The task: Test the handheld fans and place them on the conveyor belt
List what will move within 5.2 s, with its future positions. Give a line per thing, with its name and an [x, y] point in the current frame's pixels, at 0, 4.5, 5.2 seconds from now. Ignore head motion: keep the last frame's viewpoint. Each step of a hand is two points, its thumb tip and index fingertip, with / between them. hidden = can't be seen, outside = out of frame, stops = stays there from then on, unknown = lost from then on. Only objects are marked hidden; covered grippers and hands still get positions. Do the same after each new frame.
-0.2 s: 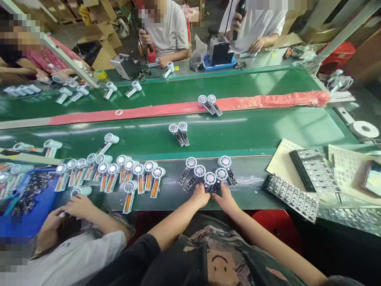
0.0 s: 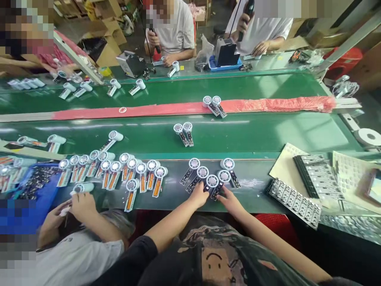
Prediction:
light blue handheld fan: [211, 184] [184, 196] [185, 196]
light blue handheld fan: [221, 181] [212, 185] [209, 182]
left hand: [207, 194]/[205, 181] [194, 206]/[191, 187] [190, 210]/[190, 186]
right hand: [215, 195]/[217, 184] [213, 195]/[208, 184] [206, 196]/[204, 180]

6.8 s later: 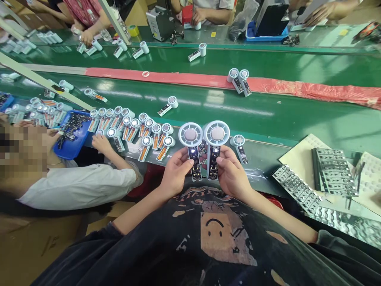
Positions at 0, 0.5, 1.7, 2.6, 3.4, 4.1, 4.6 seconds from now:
light blue handheld fan: [192, 146] [191, 148] [189, 145] [165, 134] [167, 134] [166, 130] [167, 129]
light blue handheld fan: [215, 145] [215, 149] [212, 145] [180, 133] [183, 135] [183, 132] [183, 131]
left hand: [195, 159]/[193, 149] [198, 156]/[194, 150] [194, 156]/[190, 148] [164, 148]/[169, 136] [169, 146]/[177, 140] [165, 141]/[174, 133] [164, 141]/[173, 133]
right hand: [215, 158]/[215, 149] [212, 156]/[216, 149] [209, 155]/[213, 149] [174, 144]/[181, 136] [176, 146]/[187, 138] [174, 143]/[185, 134] [174, 141]/[183, 134]

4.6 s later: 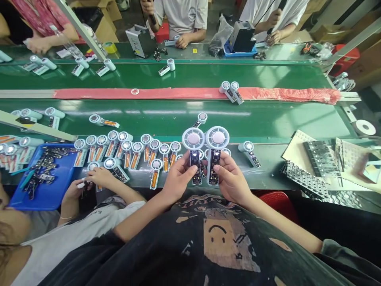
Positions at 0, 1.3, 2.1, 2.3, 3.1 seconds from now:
light blue handheld fan: [194, 151] [188, 151] [188, 155] [188, 157] [191, 162]
light blue handheld fan: [216, 150] [209, 149] [210, 155] [210, 158] [219, 166]
left hand: [198, 165]/[198, 153] [193, 166]/[191, 150] [195, 170]/[194, 156] [195, 174]/[193, 157] [196, 177]/[194, 170]
right hand: [214, 164]/[213, 153] [206, 163]/[206, 152] [208, 171]/[210, 157] [209, 173]/[208, 158] [215, 175]/[217, 171]

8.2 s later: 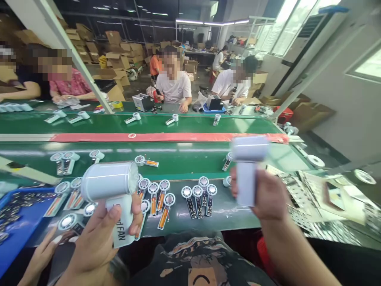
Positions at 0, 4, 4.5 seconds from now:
light blue handheld fan: [114, 195] [175, 208] [173, 212]
light blue handheld fan: [248, 165] [232, 195] [218, 195]
left hand: [119, 207]/[130, 202] [180, 214]/[176, 214] [177, 219]/[173, 219]
right hand: [239, 167]/[225, 170] [226, 205]/[238, 200] [213, 206]/[228, 201]

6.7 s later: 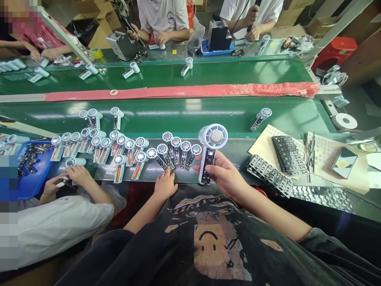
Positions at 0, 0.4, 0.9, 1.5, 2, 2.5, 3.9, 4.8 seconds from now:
light blue handheld fan: [211, 149] [201, 150] [204, 149] [206, 148] [204, 149] [183, 154] [127, 153] [127, 140]
light blue handheld fan: [217, 148] [217, 148] [217, 148] [217, 148] [217, 148] [217, 148] [221, 142] [170, 139]
left hand: [175, 185]/[175, 176] [174, 186]/[175, 178] [175, 184]/[175, 178] [175, 184]/[174, 179] [176, 184]/[175, 177] [180, 182]/[184, 173] [140, 164]/[143, 161] [145, 158]/[155, 141]
right hand: [204, 168]/[202, 155] [198, 159]/[196, 158] [201, 159]/[199, 158] [202, 158]/[199, 156] [200, 159]/[198, 156] [184, 171]/[186, 163] [207, 149]/[214, 150] [154, 155]/[162, 143]

